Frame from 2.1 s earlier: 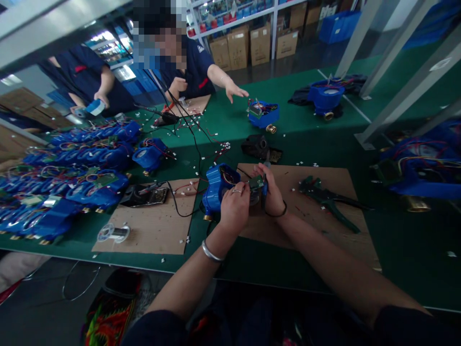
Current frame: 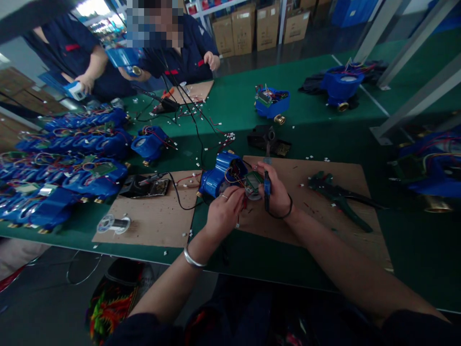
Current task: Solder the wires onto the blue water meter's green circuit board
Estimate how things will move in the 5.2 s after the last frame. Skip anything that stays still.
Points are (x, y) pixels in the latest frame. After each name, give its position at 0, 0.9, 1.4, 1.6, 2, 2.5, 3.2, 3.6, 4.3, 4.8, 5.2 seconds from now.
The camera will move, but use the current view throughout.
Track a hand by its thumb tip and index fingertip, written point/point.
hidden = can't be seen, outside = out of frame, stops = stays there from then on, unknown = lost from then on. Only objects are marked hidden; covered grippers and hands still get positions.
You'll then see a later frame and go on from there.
blue and gray soldering iron: (267, 180) (300, 175) (300, 181) (300, 183) (294, 191) (292, 192) (295, 192) (294, 191) (294, 192) (299, 189) (298, 190)
short red wire with white connector: hidden (230, 212) (234, 206) (234, 206) (233, 208) (234, 207) (237, 206) (239, 205) stops
left hand: (241, 196)/(243, 188) (242, 193)/(246, 196) stops
right hand: (259, 188)/(259, 165) (301, 174)/(301, 153) (302, 178)/(292, 174) (290, 184)/(291, 179) (287, 189)/(285, 187) (285, 189)/(283, 187) (288, 188)/(285, 186) (287, 188)/(284, 187) (286, 190)/(284, 189) (293, 185)/(289, 186) (291, 186)/(287, 186)

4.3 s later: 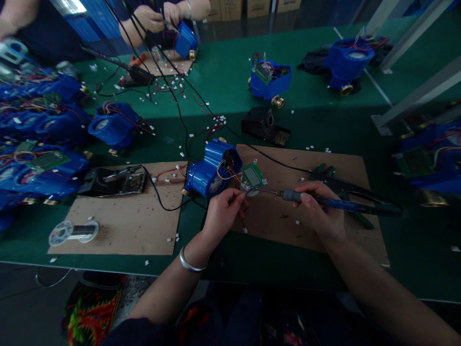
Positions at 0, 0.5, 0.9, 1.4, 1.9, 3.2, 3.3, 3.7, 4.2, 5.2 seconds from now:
blue and gray soldering iron: (312, 199) (318, 194) (316, 195) (314, 194) (319, 192) (353, 181) (366, 180) (412, 188) (422, 192) (290, 225)
short red wire with white connector: (243, 216) (243, 216) (242, 215) (242, 215) (241, 211) (287, 218) (288, 217) (275, 215) (275, 222) (275, 222)
left hand: (245, 195)/(246, 201) (245, 196)/(245, 199) (246, 197)/(244, 198) (245, 196)/(245, 198) (243, 194)/(242, 196) (288, 232)/(295, 224) (295, 227)/(303, 216) (292, 198)/(296, 183) unknown
right hand: (301, 195)/(297, 193) (311, 189)/(303, 188) (307, 189)/(300, 189) (304, 189)/(298, 189) (311, 186)/(303, 186) (352, 173)/(340, 173) (365, 172)/(352, 172) (412, 175)/(392, 177) (421, 182)/(395, 176) (272, 221)/(269, 213)

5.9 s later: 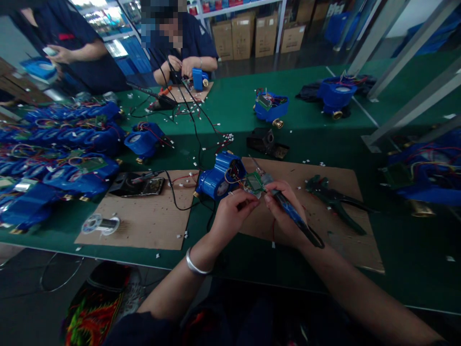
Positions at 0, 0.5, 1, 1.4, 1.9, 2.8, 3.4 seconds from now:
blue and gray soldering iron: (279, 199) (307, 193) (303, 194) (298, 197) stops
left hand: (255, 203)/(257, 203) (247, 190)/(247, 192) (247, 188)/(249, 189) stops
right hand: (268, 201)/(266, 191) (301, 191)/(300, 181) (298, 189)/(295, 190) (290, 194)/(289, 193) (289, 196)/(288, 194) (292, 193)/(290, 193) (292, 193)/(290, 193)

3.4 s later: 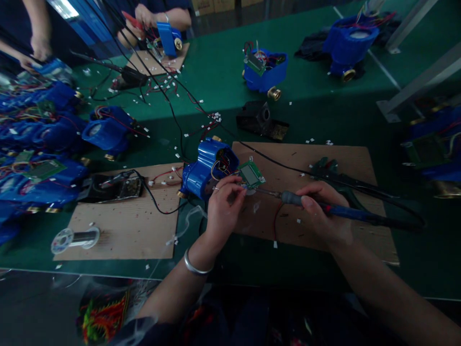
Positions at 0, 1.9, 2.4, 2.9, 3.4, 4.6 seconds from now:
blue and gray soldering iron: (313, 204) (287, 113) stops
left hand: (243, 191)/(244, 192) (213, 240)/(223, 225) (235, 211)/(241, 200) (226, 244)/(241, 235) (225, 254)/(246, 243) (246, 253)/(251, 248)
right hand: (301, 198)/(299, 196) (273, 114)/(275, 118) (285, 151)/(279, 145) (320, 187)/(302, 180) (255, 259)/(235, 245) (258, 246)/(261, 243)

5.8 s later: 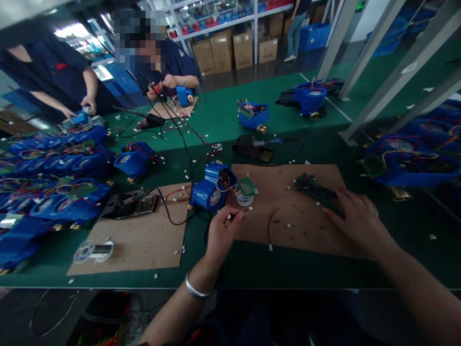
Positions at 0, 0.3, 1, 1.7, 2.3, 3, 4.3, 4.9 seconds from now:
green and black wire stripper: (321, 194) (304, 199) (256, 211) (269, 216) (264, 206) (262, 212) (273, 208) (265, 217)
left hand: (242, 214)/(243, 217) (242, 213)/(243, 216) (245, 216)/(246, 220) (245, 220)/(248, 222) (245, 224)/(243, 226) (242, 217)/(243, 219) (245, 212)/(248, 212) (238, 208)/(241, 212)

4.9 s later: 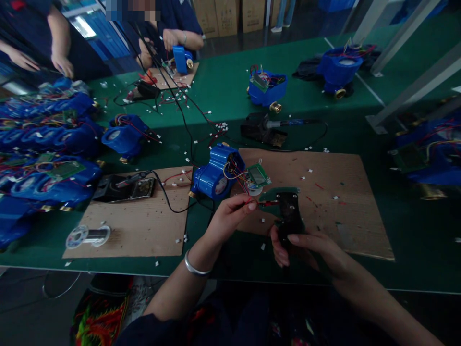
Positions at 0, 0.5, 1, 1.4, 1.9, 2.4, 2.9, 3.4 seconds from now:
green and black wire stripper: (290, 217) (290, 217) (300, 217) (307, 218) (293, 204) (291, 210) (292, 221) (289, 221)
left hand: (257, 205)/(258, 208) (258, 205)/(259, 209) (257, 206)/(262, 206) (255, 203)/(265, 200) (258, 208)/(263, 203) (254, 210)/(261, 202) (255, 211)/(262, 210) (253, 211)/(258, 214)
right hand: (289, 237)/(276, 239) (284, 238)/(277, 243) (292, 240)/(278, 232) (298, 238)/(286, 229) (284, 225)/(270, 211) (288, 231)/(273, 224) (291, 240)/(279, 243) (288, 239)/(278, 244)

